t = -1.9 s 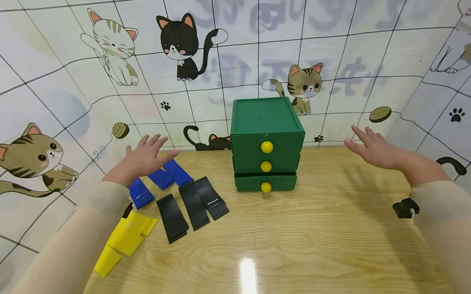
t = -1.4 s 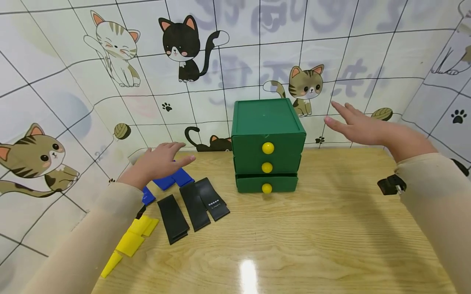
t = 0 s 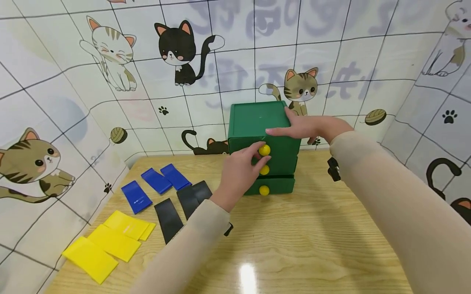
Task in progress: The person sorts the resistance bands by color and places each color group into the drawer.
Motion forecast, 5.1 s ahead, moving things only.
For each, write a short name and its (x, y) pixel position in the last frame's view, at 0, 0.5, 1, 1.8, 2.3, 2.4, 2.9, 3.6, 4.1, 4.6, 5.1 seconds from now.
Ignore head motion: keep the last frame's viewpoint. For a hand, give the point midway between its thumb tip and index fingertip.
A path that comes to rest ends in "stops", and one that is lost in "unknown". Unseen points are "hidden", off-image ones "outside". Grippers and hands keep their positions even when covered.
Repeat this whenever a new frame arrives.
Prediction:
green drawer with yellow knob: (265, 147) (266, 151) (270, 167) (272, 172) stops
folded black resistance band: (169, 220) (169, 220) (169, 220) (169, 220) (169, 220) (169, 220) (172, 223) (178, 197) (188, 176) (206, 173) (243, 161)
left hand: (271, 151) (273, 158) (278, 180) (264, 186) (172, 196) (167, 200) (165, 206) (166, 182) (183, 152) (202, 141) (245, 128)

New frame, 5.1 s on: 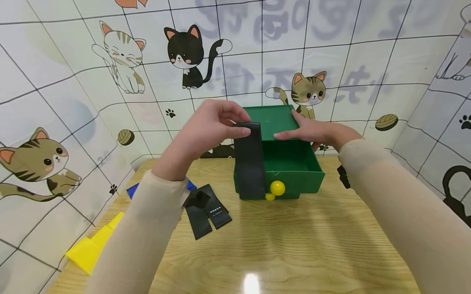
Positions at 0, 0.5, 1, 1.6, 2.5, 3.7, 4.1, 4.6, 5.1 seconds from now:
folded black resistance band: (198, 220) (198, 220) (198, 220) (198, 220) (198, 220) (198, 214) (197, 208) stops
left hand: (251, 129) (258, 139) (258, 146) (253, 144) (210, 161) (193, 197) (189, 193) stops

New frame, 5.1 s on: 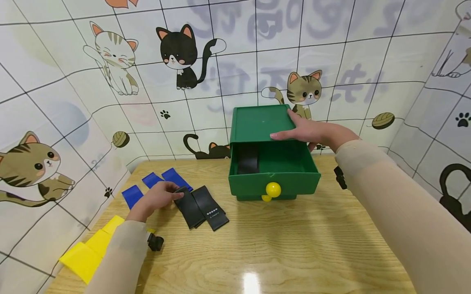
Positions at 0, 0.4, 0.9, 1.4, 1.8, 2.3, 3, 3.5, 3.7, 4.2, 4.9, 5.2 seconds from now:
folded black resistance band: (189, 209) (185, 199) (179, 179) (191, 165) (192, 158) (207, 155) (269, 161) (273, 161) (273, 162) (270, 158) stops
left hand: (184, 193) (181, 181) (179, 165) (193, 148) (194, 138) (211, 128) (276, 128) (278, 137) (278, 140) (277, 144) stops

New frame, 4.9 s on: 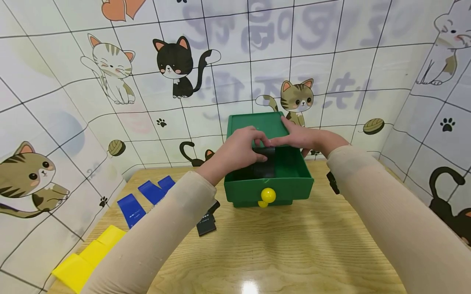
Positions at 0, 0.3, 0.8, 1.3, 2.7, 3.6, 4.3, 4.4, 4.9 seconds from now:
black resistance band with white print: (207, 226) (207, 226) (207, 226) (207, 226) (207, 226) (207, 226) (201, 213) stops
left hand: (271, 153) (269, 152) (264, 149) (241, 146) (194, 160) (199, 186) (201, 194) stops

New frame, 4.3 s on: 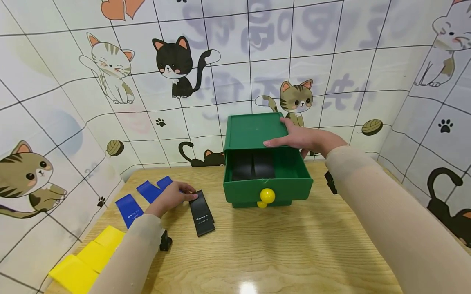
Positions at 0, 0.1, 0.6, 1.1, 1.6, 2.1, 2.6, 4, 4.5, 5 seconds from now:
black resistance band with white print: (201, 213) (201, 213) (201, 213) (199, 204) (195, 183) (193, 180) (193, 182) (264, 191) (301, 167) (295, 164)
left hand: (200, 195) (199, 195) (198, 195) (199, 184) (194, 170) (192, 165) (195, 159) (264, 153) (305, 134) (291, 133)

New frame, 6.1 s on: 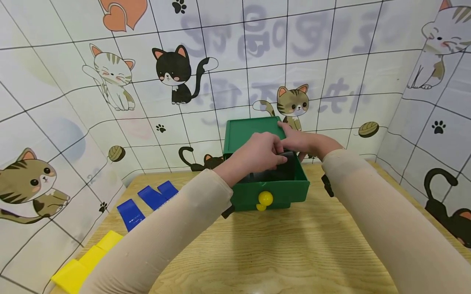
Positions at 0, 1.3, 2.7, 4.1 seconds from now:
green drawer with yellow knob: (266, 185) (266, 185) (266, 185) (259, 161)
left hand: (287, 160) (271, 152) (271, 200) (263, 164)

